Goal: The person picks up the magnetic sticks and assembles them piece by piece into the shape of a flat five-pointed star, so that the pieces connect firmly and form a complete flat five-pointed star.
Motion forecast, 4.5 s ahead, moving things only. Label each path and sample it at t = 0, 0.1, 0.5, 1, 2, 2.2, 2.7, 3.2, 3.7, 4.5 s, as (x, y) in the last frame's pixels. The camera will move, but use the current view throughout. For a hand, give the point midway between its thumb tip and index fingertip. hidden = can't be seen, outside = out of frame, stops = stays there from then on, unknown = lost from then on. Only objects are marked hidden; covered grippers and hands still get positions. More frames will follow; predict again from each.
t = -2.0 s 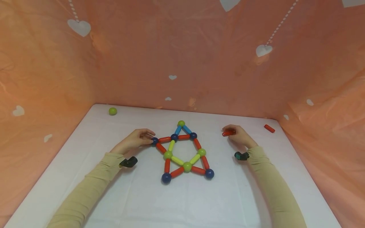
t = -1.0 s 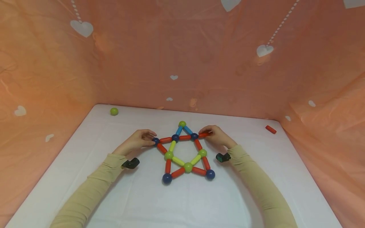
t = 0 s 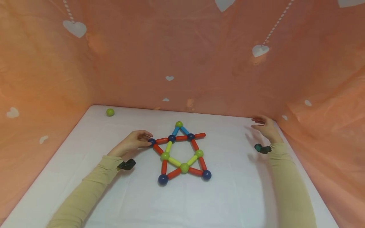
red magnetic stick: (267, 129) (267, 129) (267, 128) (267, 129) (237, 131) (225, 135) (208, 146) stops
right hand: (250, 121) (256, 121) (265, 126) (264, 129) (233, 131) (221, 136) (205, 147) (202, 147) (208, 146) (205, 175)

